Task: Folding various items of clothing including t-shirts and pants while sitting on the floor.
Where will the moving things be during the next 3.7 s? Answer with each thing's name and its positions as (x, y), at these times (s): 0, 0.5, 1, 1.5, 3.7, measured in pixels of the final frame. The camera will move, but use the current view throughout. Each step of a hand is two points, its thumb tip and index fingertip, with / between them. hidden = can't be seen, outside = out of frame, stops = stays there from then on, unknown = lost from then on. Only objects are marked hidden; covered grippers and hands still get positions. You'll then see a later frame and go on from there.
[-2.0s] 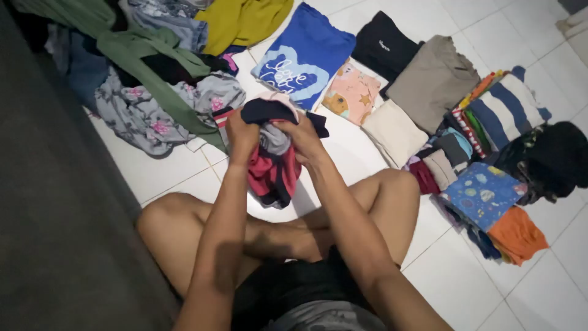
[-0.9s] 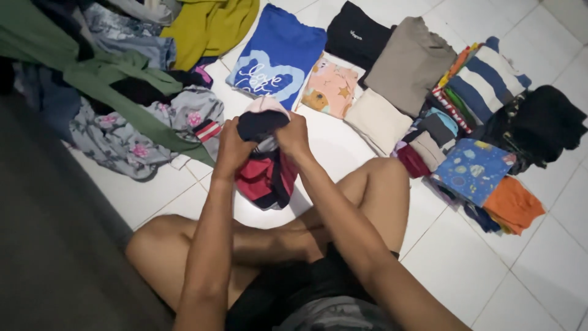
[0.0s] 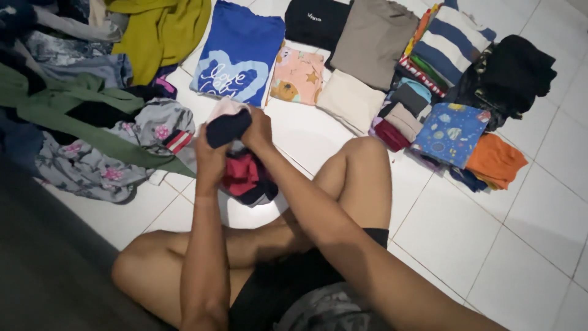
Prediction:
red and navy sweatshirt with gray sleeves: (237, 153) (240, 162) (255, 165) (239, 162) (261, 133)
left hand: (232, 140)/(223, 125) (222, 139)/(211, 129) (239, 145)/(238, 137) (224, 148)/(226, 139) (145, 63)/(141, 59)
right hand: (238, 123)/(238, 108) (239, 138)/(234, 125) (256, 142)/(269, 137) (239, 148)/(243, 118) (312, 87)/(314, 97)

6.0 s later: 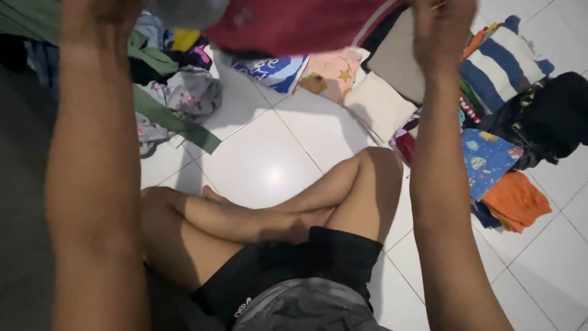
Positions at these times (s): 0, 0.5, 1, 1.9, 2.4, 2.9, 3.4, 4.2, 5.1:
red and navy sweatshirt with gray sleeves: (294, 23) (242, 21) (183, 18) (285, 90) (285, 95) (282, 92) (288, 91) (290, 83) (294, 74)

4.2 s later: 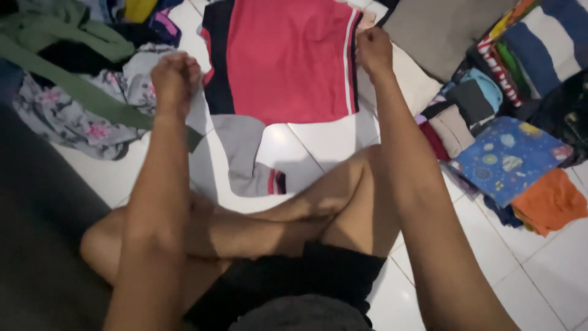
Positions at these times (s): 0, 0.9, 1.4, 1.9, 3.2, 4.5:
red and navy sweatshirt with gray sleeves: (280, 64) (285, 53) (271, 54) (276, 55) (269, 78) (269, 60)
left hand: (181, 56)/(183, 57) (201, 32)/(188, 37) (201, 18)/(196, 19) (186, 29)/(191, 35) (204, 130)/(211, 125) (196, 66)/(197, 76)
right hand: (359, 32)/(356, 41) outside outside unknown

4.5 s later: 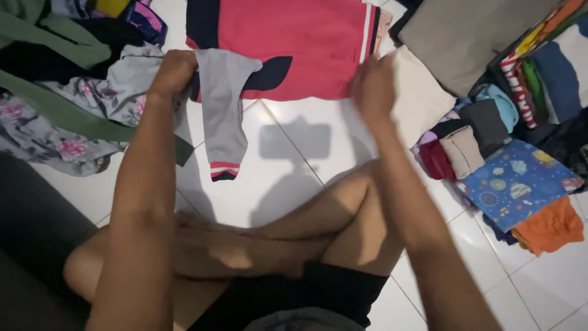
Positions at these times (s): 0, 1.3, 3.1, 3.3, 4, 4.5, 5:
red and navy sweatshirt with gray sleeves: (280, 53) (284, 47) (290, 39) (291, 43) (278, 59) (265, 58) (277, 67)
left hand: (202, 57)/(203, 69) (213, 80)/(217, 65) unknown
right hand: (350, 80)/(353, 76) (357, 62)/(353, 46) (371, 22)/(375, 6) (379, 22)/(380, 11) (338, 15)/(330, 3) outside (230, 140)/(226, 115)

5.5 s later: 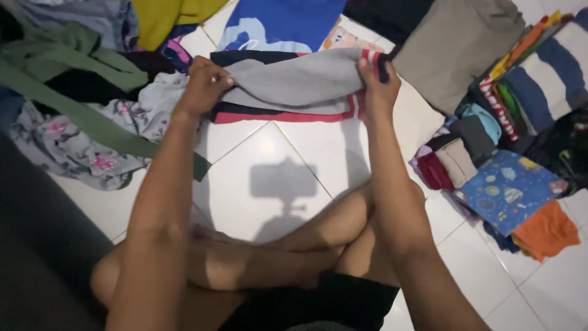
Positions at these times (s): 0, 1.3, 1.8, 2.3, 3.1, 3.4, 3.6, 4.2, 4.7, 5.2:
red and navy sweatshirt with gray sleeves: (294, 85) (288, 79) (288, 79) (288, 79) (299, 118) (315, 149) (299, 150) (284, 147) (279, 151) (258, 149)
left hand: (230, 82)/(227, 78) (222, 51)/(201, 35) (289, 98)/(274, 62) (289, 97)/(274, 62) (278, 144)/(275, 139) (299, 160)/(292, 141) (297, 162)/(278, 131) (330, 170)/(319, 139) (321, 138)/(316, 124) (222, 136)/(238, 136)
right hand: (362, 63)/(366, 65) (354, 74)/(373, 69) (347, 77)/(360, 82) (342, 84)/(368, 82) (363, 116)/(367, 109) (368, 130)/(376, 118) (351, 132)/(361, 124) (340, 129)/(348, 129) (328, 136)/(341, 124) (255, 142)/(255, 122)

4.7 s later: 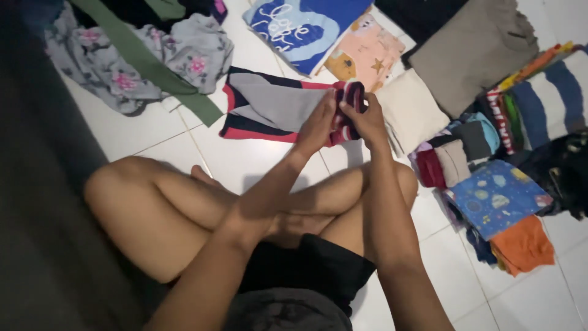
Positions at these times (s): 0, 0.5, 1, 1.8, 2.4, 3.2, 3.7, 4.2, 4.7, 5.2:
red and navy sweatshirt with gray sleeves: (289, 109) (270, 99) (265, 100) (262, 104) (264, 108) (264, 111) (263, 113) (261, 113) (269, 108) (269, 106)
left hand: (333, 104)/(331, 92) (238, 77)/(253, 83) (247, 89)/(237, 76) (219, 100)/(223, 94) (225, 96)/(221, 85) (220, 91)/(218, 81) (220, 84)/(216, 87) (220, 88)/(224, 86) (238, 119)/(243, 102) (242, 117)/(239, 105)
right hand: (341, 104)/(355, 98) (270, 90)/(274, 70) (262, 101)/(266, 75) (261, 120)/(261, 81) (234, 141)/(227, 115) (222, 94)/(225, 80) (227, 112)/(226, 105) (251, 107)/(245, 83) (260, 85)/(262, 80) (245, 109)/(249, 79)

